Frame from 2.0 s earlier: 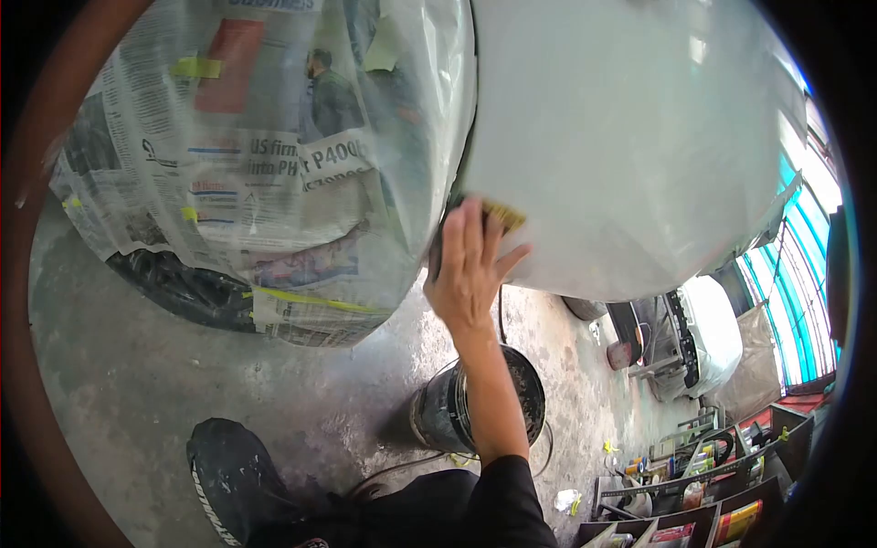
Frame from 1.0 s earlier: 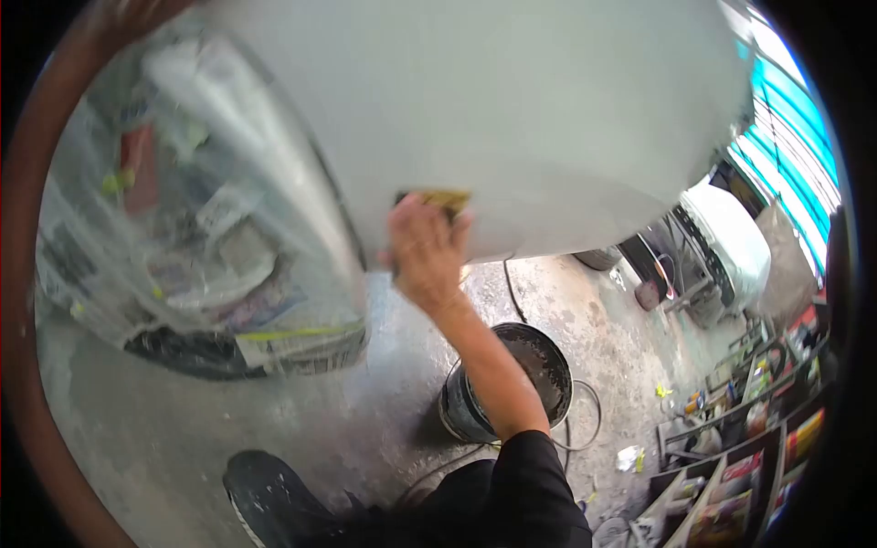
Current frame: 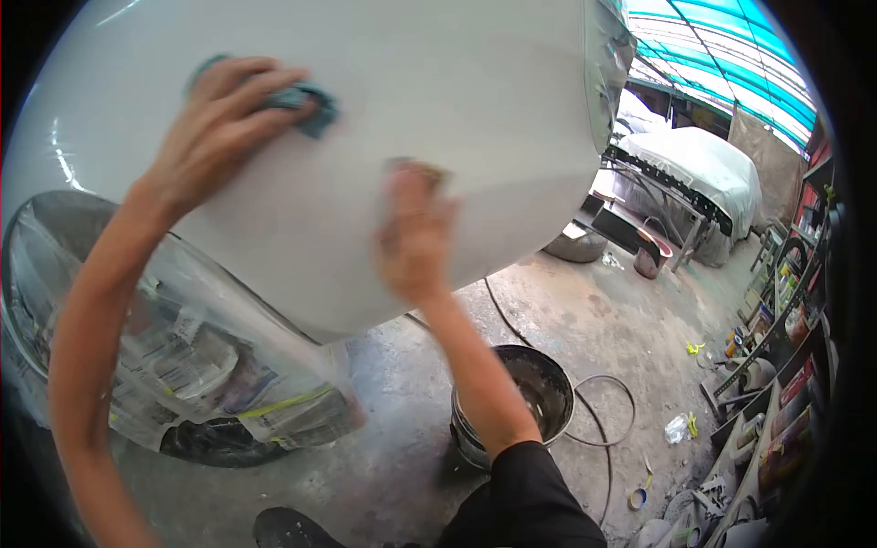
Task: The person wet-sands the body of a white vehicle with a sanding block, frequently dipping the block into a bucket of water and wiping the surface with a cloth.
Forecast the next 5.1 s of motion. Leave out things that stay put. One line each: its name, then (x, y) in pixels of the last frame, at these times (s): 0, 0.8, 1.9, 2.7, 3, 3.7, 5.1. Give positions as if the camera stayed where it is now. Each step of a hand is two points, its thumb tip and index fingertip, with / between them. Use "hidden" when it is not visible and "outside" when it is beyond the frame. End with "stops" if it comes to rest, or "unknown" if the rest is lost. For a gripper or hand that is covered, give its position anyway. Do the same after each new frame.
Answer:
sanding block wrapped in sandpaper: (415, 189) (409, 209) (146, 140) (115, 174) (113, 145) (417, 164) (525, 133)
blue cloth: (285, 101) (379, 493) (361, 488) (355, 484) stops
left hand: (265, 123)/(296, 100) (377, 490)/(380, 487) (360, 485)/(360, 482) (363, 488)/(358, 484) (362, 488)/(357, 484) (357, 488)/(359, 484) (351, 484)/(349, 483)
right hand: (392, 221)/(412, 170) (370, 250)/(374, 196) (152, 212)/(128, 150) (124, 231)/(96, 188) (130, 212)/(100, 168) (366, 204)/(393, 149) (499, 136)/(537, 118)

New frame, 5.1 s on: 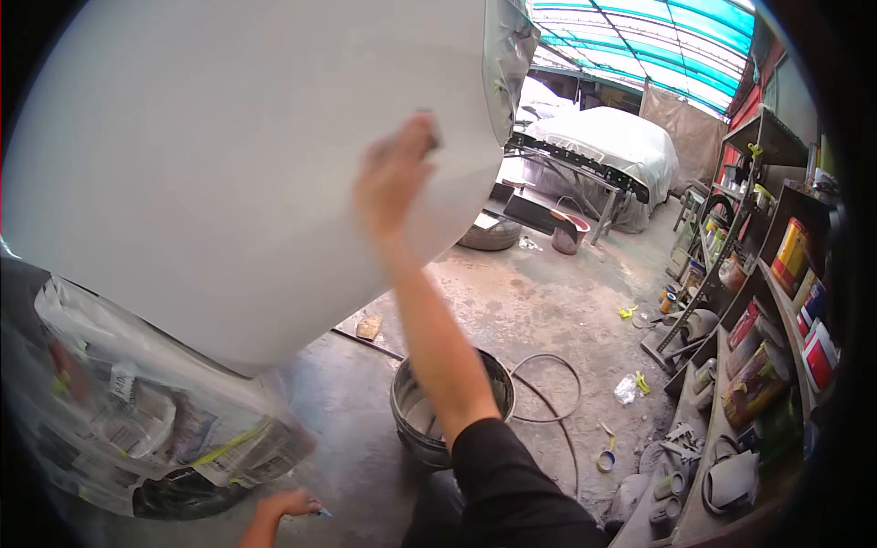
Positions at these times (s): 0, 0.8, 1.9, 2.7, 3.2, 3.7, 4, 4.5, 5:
sanding block wrapped in sandpaper: (422, 137) (429, 112) (470, 97) (470, 77) (468, 107) (474, 94) (476, 101) (331, 86) (474, 321)
blue cloth: (322, 511) (316, 510) (313, 511) (311, 513) (316, 511) (324, 507) (327, 504) (328, 506) (361, 473)
left hand: (319, 509)/(317, 508) (314, 509)/(313, 505) (311, 509)/(311, 505) (309, 512)/(310, 508) (312, 509)/(311, 505) (324, 504)/(322, 501) (325, 502)/(323, 500) (328, 506)/(326, 503) (363, 482)/(367, 467)
right hand: (396, 143)/(434, 120) (383, 113)/(426, 87) (425, 94)/(461, 76) (422, 74)/(457, 58) (447, 97)/(469, 82) (455, 82)/(475, 76) (448, 92)/(472, 78) (304, 114)/(340, 60) (467, 321)/(468, 297)

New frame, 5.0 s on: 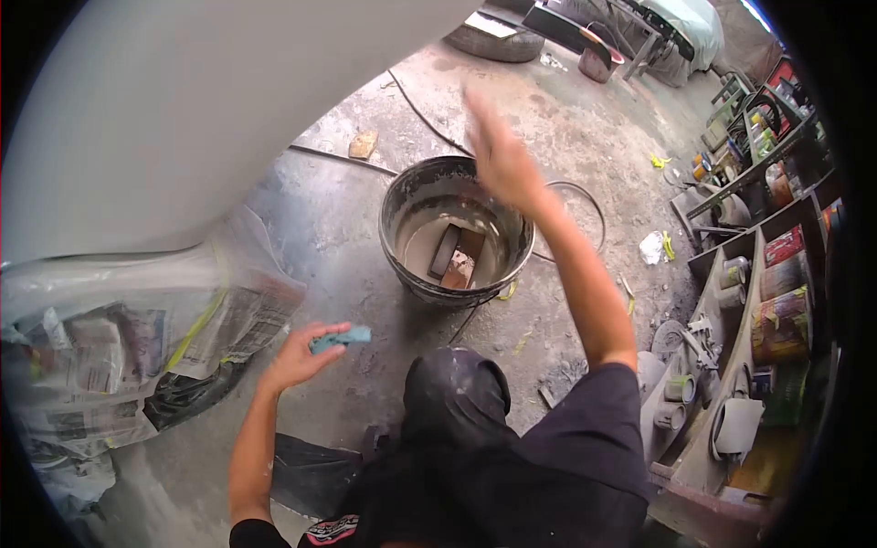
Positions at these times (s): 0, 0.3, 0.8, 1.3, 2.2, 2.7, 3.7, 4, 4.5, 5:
sanding block wrapped in sandpaper: (480, 126) (478, 263) (481, 314) (468, 267) hidden hidden hidden outside outside hidden
blue cloth: (340, 338) (437, 226) hidden hidden hidden hidden hidden hidden hidden hidden
left hand: (343, 350)/(347, 328) (433, 245)/(438, 222) (440, 322)/(437, 303) (422, 310)/(420, 305) unknown
right hand: (469, 126)/(470, 92) (462, 274)/(463, 250) (467, 327)/(472, 307) (470, 271)/(467, 255) unknown

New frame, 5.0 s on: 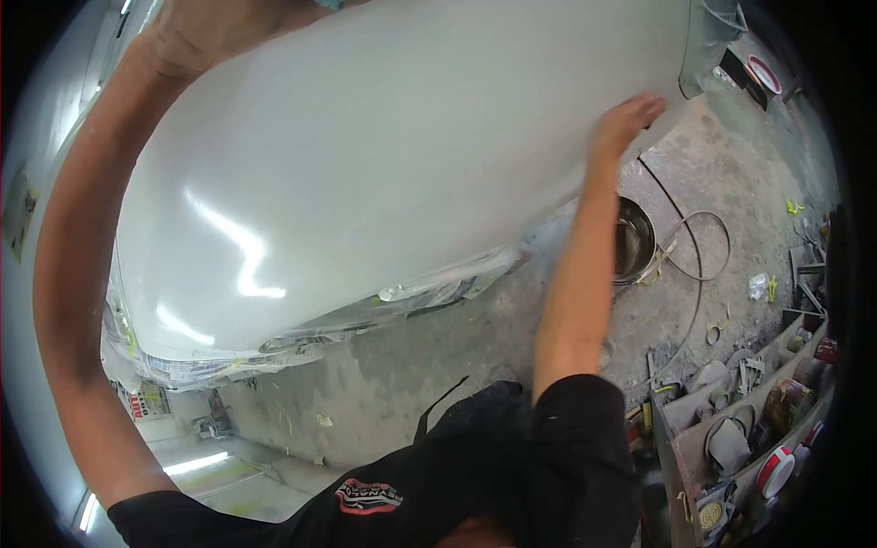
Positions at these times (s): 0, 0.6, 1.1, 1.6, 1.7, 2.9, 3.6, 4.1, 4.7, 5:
sanding block wrapped in sandpaper: (641, 116) (586, 89) (687, 23) (702, 158) (728, 200) hidden hidden hidden (720, 196) (715, 170)
blue cloth: (329, 4) outside outside outside outside outside hidden hidden hidden hidden
right hand: (619, 102)/(648, 104) (545, 69)/(617, 58) outside (723, 149)/(701, 123) (749, 180)/(729, 163) (705, 294)/(705, 294) (731, 190)/(729, 197) (718, 183)/(715, 192) (712, 171)/(710, 180) (717, 154)/(709, 164)

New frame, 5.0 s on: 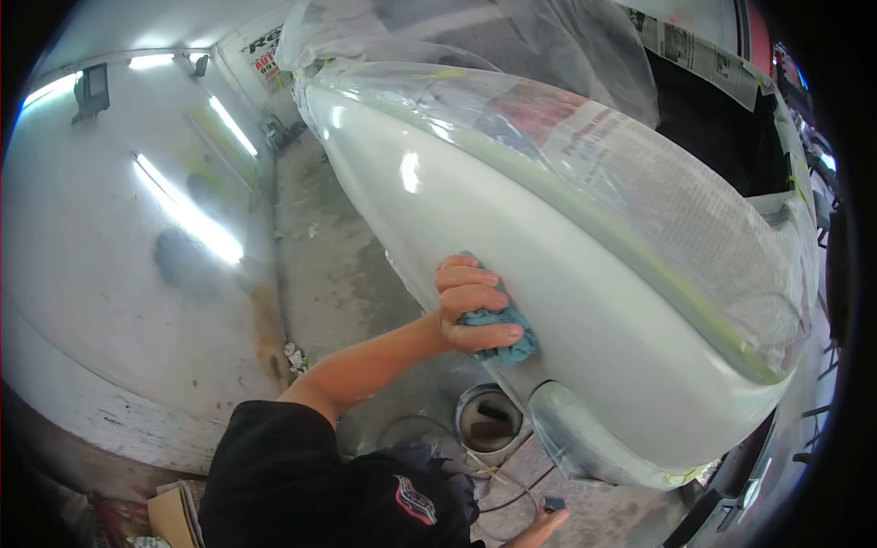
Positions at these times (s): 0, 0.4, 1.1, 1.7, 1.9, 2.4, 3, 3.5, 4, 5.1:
sanding block wrapped in sandpaper: (554, 506) (541, 517) (511, 526) (477, 533) (481, 532) (494, 528) (511, 523) (488, 539) (464, 544) hidden
blue cloth: (500, 329) (500, 324) (464, 310) (427, 298) (410, 229) (330, 141) (365, 185) (351, 178) (364, 177) (345, 165)
left hand: (520, 325)/(510, 339) (520, 326)/(515, 340) (471, 323)/(464, 321) (439, 309)/(423, 299) (424, 242)/(407, 228) (335, 141)/(329, 137) (374, 189)/(357, 178) (354, 173)/(338, 154) (368, 176)/(345, 139) (347, 159)/(334, 122)
right hand: (567, 506)/(560, 500) (562, 521)/(557, 516) (511, 505)/(514, 506) (486, 513)/(493, 514) (468, 516)/(475, 519) (452, 521)/(457, 523) (525, 530)/(532, 516) (499, 526)/(502, 522) (479, 530)/(480, 530) (446, 539)/(447, 540)

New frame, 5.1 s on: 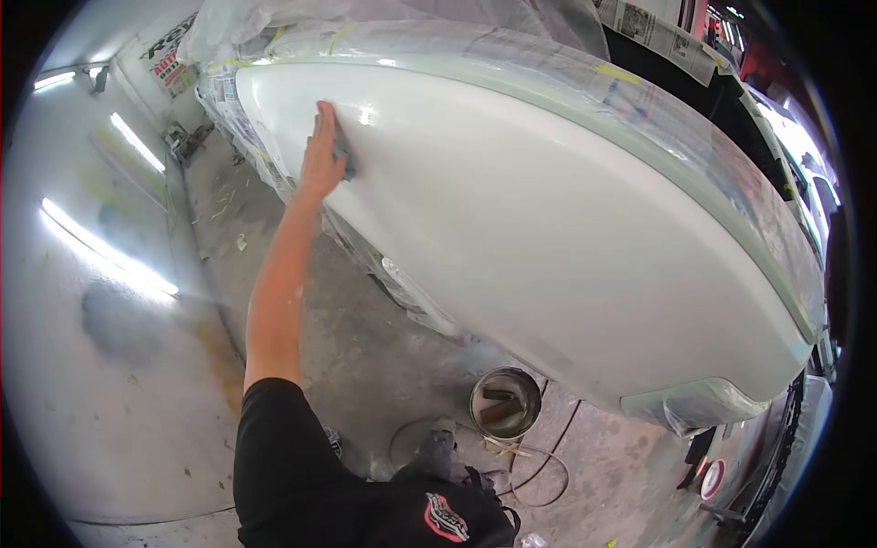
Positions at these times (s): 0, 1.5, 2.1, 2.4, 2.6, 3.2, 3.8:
sanding block wrapped in sandpaper: hidden (535, 539) (523, 473) (538, 485) (577, 489) (742, 400) (770, 403)
blue cloth: (344, 162) (489, 249) (494, 246) (497, 247) (482, 243) (744, 321) (792, 272)
left hand: (342, 153)/(328, 102) (485, 243)/(493, 175) (487, 241)/(501, 178) (487, 240)/(502, 179) (471, 240)/(486, 176) (735, 331)/(766, 319) (792, 371)/(794, 350)
right hand: (526, 528)/(526, 528) (548, 524)/(543, 525) (540, 468)/(533, 467) (556, 482)/(550, 476) (593, 487)/(588, 481) (727, 376)/(763, 384) (751, 370)/(783, 379)

